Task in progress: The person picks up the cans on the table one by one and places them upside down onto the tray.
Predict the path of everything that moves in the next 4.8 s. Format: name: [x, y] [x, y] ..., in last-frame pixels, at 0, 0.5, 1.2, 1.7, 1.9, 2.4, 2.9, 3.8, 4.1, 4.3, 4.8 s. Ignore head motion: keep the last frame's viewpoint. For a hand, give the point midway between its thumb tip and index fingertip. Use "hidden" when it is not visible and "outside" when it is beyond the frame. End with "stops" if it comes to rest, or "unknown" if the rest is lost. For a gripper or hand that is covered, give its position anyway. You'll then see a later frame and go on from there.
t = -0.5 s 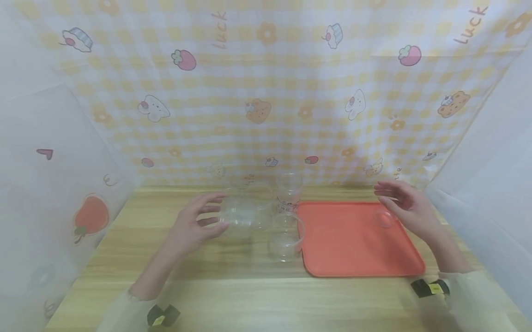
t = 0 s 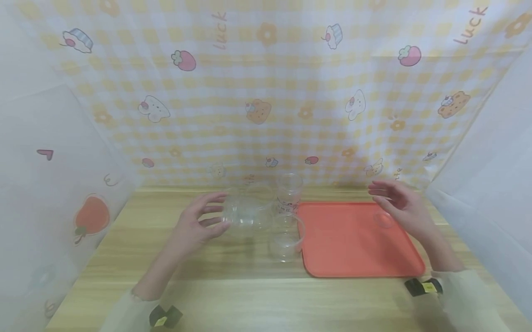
small clear plastic can: [240, 210] [243, 209] [248, 204] [250, 203] [252, 202] [255, 201] [259, 200] [262, 199] [265, 200] stops
left hand: [224, 211] [227, 209] [232, 205] [236, 203] [237, 202] [240, 200] [243, 199] [248, 198] [249, 198] [251, 198] [254, 198]
right hand: [373, 192] [370, 194] [361, 194] [355, 194] [353, 193] [350, 194] [346, 194] [337, 194] [333, 195] [331, 195] [327, 194]

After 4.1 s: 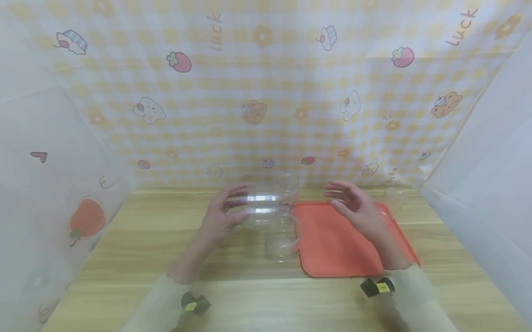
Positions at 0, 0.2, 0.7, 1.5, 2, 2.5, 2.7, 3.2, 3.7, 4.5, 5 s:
small clear plastic can: [261, 200] [262, 199] [264, 199] [268, 197] [272, 196] [275, 196] [277, 196] [282, 197] [287, 199] [296, 201] [309, 200]
left hand: [246, 199] [247, 199] [250, 198] [253, 196] [257, 195] [261, 194] [263, 195] [267, 195] [272, 197] [278, 199] [285, 211]
right hand: [329, 195] [326, 195] [323, 194] [315, 195] [308, 195] [305, 196] [303, 196] [301, 198] [296, 201] [302, 201] [316, 198]

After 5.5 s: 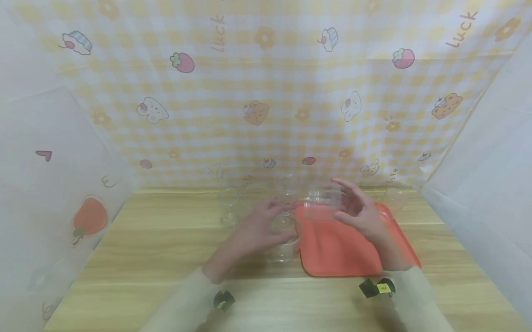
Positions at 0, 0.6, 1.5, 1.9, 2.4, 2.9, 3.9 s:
small clear plastic can: [324, 202] [332, 203] [340, 203] [345, 202] [348, 201] [351, 204] [363, 221]
right hand: [330, 197] [338, 199] [346, 201] [351, 199] [355, 199] [357, 202] [363, 220]

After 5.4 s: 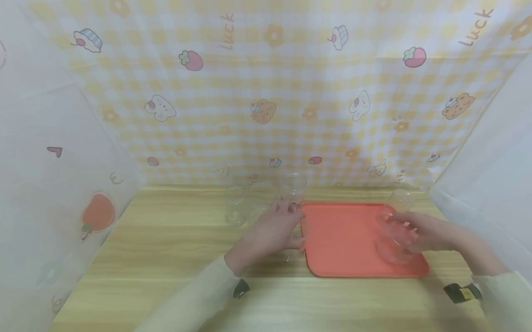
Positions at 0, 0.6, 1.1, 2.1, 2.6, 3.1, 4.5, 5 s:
left hand: [302, 231] [302, 232] [303, 233] [303, 234] [303, 235] [303, 234] [293, 226] [288, 225]
right hand: [392, 237] [395, 242] [396, 242] [396, 240] [397, 239] [399, 234] [400, 226] [397, 226]

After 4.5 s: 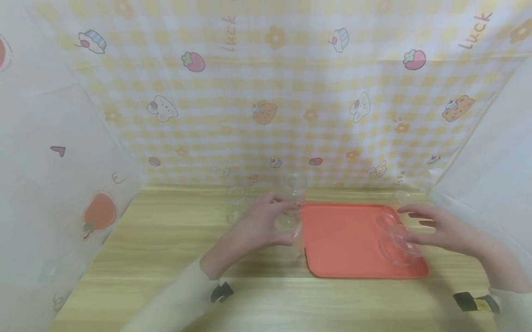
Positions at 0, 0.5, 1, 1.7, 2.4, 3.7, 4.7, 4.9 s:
large clear plastic can with handle: [288, 231] [287, 230] [286, 229] [287, 227] [285, 225] [281, 220] [278, 212] [278, 210]
left hand: [294, 226] [288, 225] [286, 220] [278, 215] [269, 208] [261, 203] [257, 200] [258, 197]
right hand: [400, 227] [397, 226] [396, 227] [394, 225] [389, 224] [380, 221] [367, 216] [363, 215]

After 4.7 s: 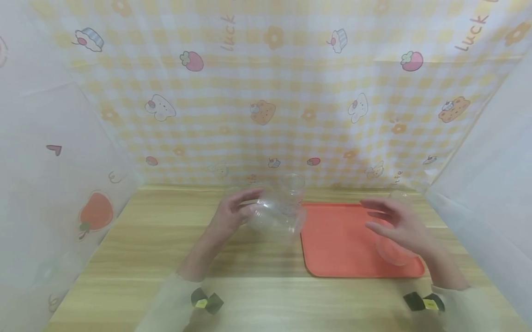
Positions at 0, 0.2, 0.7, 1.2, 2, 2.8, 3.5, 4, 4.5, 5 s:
large clear plastic can with handle: [277, 212] [277, 210] [277, 208] [279, 207] [281, 206] [281, 206] [289, 205] [294, 205] [300, 204] [303, 204]
left hand: [256, 200] [256, 197] [257, 194] [259, 192] [261, 191] [260, 190] [268, 189] [273, 189] [278, 188] [281, 188]
right hand: [364, 216] [360, 214] [357, 212] [350, 209] [340, 208] [325, 207] [324, 206] [326, 207] [327, 207] [322, 209]

